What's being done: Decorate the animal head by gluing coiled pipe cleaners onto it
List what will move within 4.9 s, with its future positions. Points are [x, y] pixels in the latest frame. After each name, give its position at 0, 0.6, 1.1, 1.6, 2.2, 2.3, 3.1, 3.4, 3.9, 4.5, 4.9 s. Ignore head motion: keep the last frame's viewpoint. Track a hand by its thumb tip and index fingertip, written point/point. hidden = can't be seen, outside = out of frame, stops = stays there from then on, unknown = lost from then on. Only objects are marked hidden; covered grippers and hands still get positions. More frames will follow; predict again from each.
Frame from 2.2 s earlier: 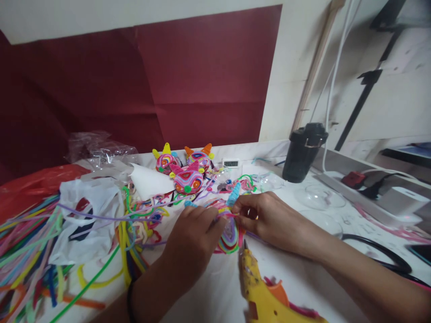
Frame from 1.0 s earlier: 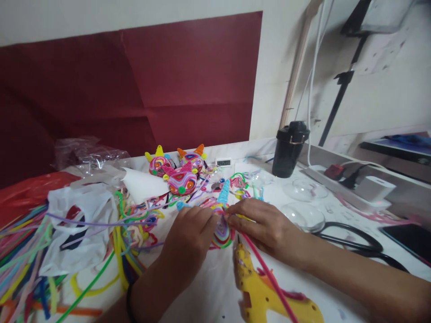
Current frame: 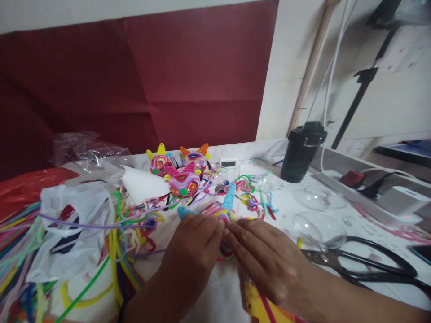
long pink pipe cleaner: [264, 301] [257, 296] [244, 288] [242, 295] [243, 295] [244, 295] [250, 298] [247, 298] [243, 301] [233, 305] [236, 308]
left hand: [224, 233]/[225, 233] [224, 234]/[225, 231] [223, 234]/[226, 231] [220, 233]/[227, 227] [222, 233]/[229, 227] [222, 234]/[229, 227] [223, 236]/[228, 226] [223, 236]/[228, 227] [223, 235]/[229, 229] [221, 235]/[229, 230] [224, 243]/[230, 234]
right hand: [241, 253]/[224, 236] [235, 248]/[221, 237] [235, 249]/[224, 242] [237, 253]/[224, 242] [239, 253]/[226, 242] [240, 255]/[228, 243] [246, 268]/[230, 254] [246, 269]/[231, 255] [246, 272]/[233, 262] [237, 264]/[227, 256] [238, 249]/[228, 245]

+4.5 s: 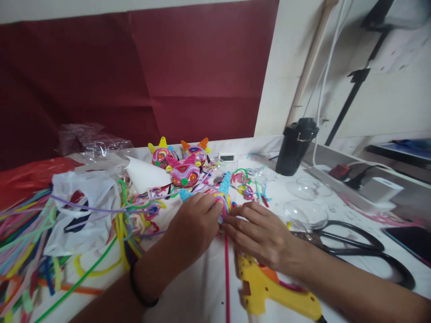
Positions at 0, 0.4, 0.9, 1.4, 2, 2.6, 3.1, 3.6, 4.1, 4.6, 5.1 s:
long pink pipe cleaner: [227, 266] [229, 267] [227, 268] [223, 269] [223, 267] [222, 265] [212, 264] [207, 273] [132, 250] [159, 191] [163, 182]
left hand: [218, 214]/[225, 210] [221, 221]/[226, 214] [230, 235]/[224, 216] [226, 231]/[226, 211] [225, 231]/[226, 213] [226, 236]/[226, 207] [216, 228]/[225, 202] [215, 232]/[222, 203] [215, 219]/[222, 214] [217, 205]/[219, 209] [218, 202]/[217, 208]
right hand: [232, 235]/[223, 230] [233, 223]/[224, 221] [230, 215]/[225, 211] [231, 213]/[226, 205] [230, 212]/[220, 186] [226, 211]/[214, 195] [222, 209]/[213, 196] [223, 208]/[213, 198] stops

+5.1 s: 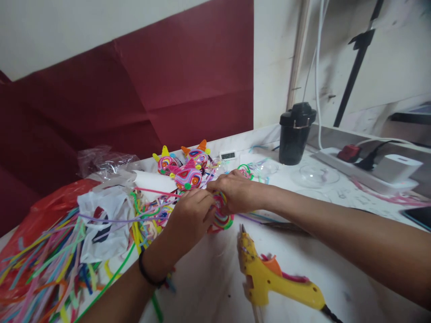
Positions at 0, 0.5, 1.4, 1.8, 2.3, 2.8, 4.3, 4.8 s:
long pink pipe cleaner: [162, 193] [161, 199] [162, 200] [161, 199] [165, 189] [164, 190] [171, 186] [169, 188]
left hand: [215, 205]/[215, 211] [212, 204]/[218, 203] [209, 207]/[215, 202] [206, 206]/[211, 190] [206, 199]/[213, 190] [207, 195]/[213, 191] [210, 197]/[218, 187] [208, 198]/[218, 189]
right hand: [224, 207]/[212, 200] [224, 208]/[212, 200] [223, 210]/[214, 205] [218, 209]/[217, 210] [219, 209]/[216, 209] [223, 209]/[216, 210] [222, 202]/[218, 209] [222, 202]/[216, 206]

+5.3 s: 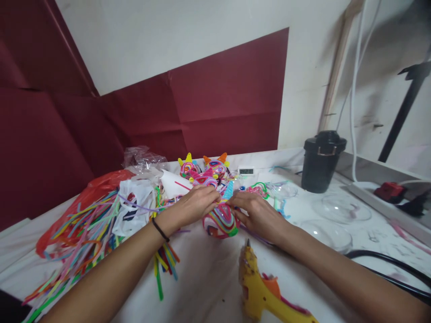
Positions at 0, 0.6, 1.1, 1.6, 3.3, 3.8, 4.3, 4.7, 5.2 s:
long pink pipe cleaner: [187, 188] [185, 189] [180, 196] [182, 232] [191, 275] [190, 273] [190, 276] stops
large black scissors: [357, 262] [357, 262] [357, 262] [357, 262] hidden hidden [266, 269] [249, 265] [252, 267]
short purple pipe cleaner: hidden hidden [256, 236] [256, 236] hidden [244, 249] stops
left hand: [219, 203]/[217, 206] [221, 206]/[216, 212] [213, 208]/[213, 212] [201, 204]/[197, 206] [210, 224]/[204, 227] [207, 222]/[200, 229] [207, 228]/[207, 231] [209, 235]/[203, 240] [210, 236]/[203, 243]
right hand: [231, 209]/[225, 212] [231, 207]/[228, 213] [253, 199]/[243, 195] [333, 267]/[308, 246] unknown

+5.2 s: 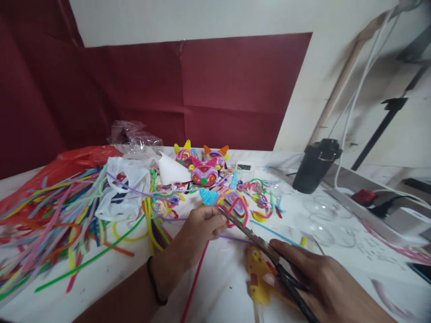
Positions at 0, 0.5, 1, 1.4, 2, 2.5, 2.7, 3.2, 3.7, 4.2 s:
long pink pipe cleaner: [199, 266] [194, 270] [196, 262] [197, 258] [199, 252] stops
large black scissors: [271, 254] [296, 251] [372, 251] [368, 284] [355, 283] stops
short bent pink pipe cleaner piece: hidden [284, 219] [284, 219] [284, 219] [284, 219] [277, 219] [271, 219] [269, 217] [267, 217] [279, 208]
left hand: [225, 223]/[217, 230] [233, 222]/[230, 228] [221, 237]/[229, 246] [229, 237]/[228, 240] [216, 200]/[202, 182] [214, 196]/[207, 193] [214, 194]/[207, 193] [210, 193]/[202, 185] [205, 192]/[198, 184] [211, 190]/[208, 182]
right hand: [269, 271]/[259, 249] [284, 265]/[275, 251] [357, 264]/[346, 246] [379, 311]/[338, 269] [274, 221]/[279, 218] [286, 218]/[280, 222] [278, 219]/[267, 216] [269, 218]/[272, 221] [266, 221]/[270, 218] [277, 208]/[285, 214]

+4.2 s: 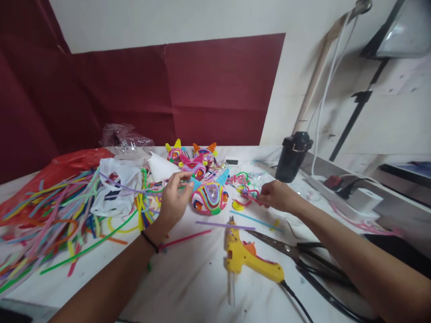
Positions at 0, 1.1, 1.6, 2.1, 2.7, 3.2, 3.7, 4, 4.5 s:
short bent pink pipe cleaner piece: [255, 196] [215, 181] [215, 179] [216, 178] [216, 179] [217, 184] [212, 181] [213, 181] [215, 182]
left hand: [192, 183]/[190, 176] [210, 184]/[210, 189] [216, 182]/[208, 184] [218, 187]/[211, 183] [216, 185]/[212, 183] [209, 185]/[216, 185] [209, 183]/[209, 182] [206, 185]/[213, 184] [209, 184]/[217, 185]
right hand: [255, 196]/[262, 201] [222, 188]/[216, 182] [218, 185]/[218, 174] [217, 183]/[217, 176] [221, 184]/[217, 176] [224, 187]/[218, 182] [218, 191]/[217, 185] [216, 192]/[212, 186] [215, 188]/[212, 189]

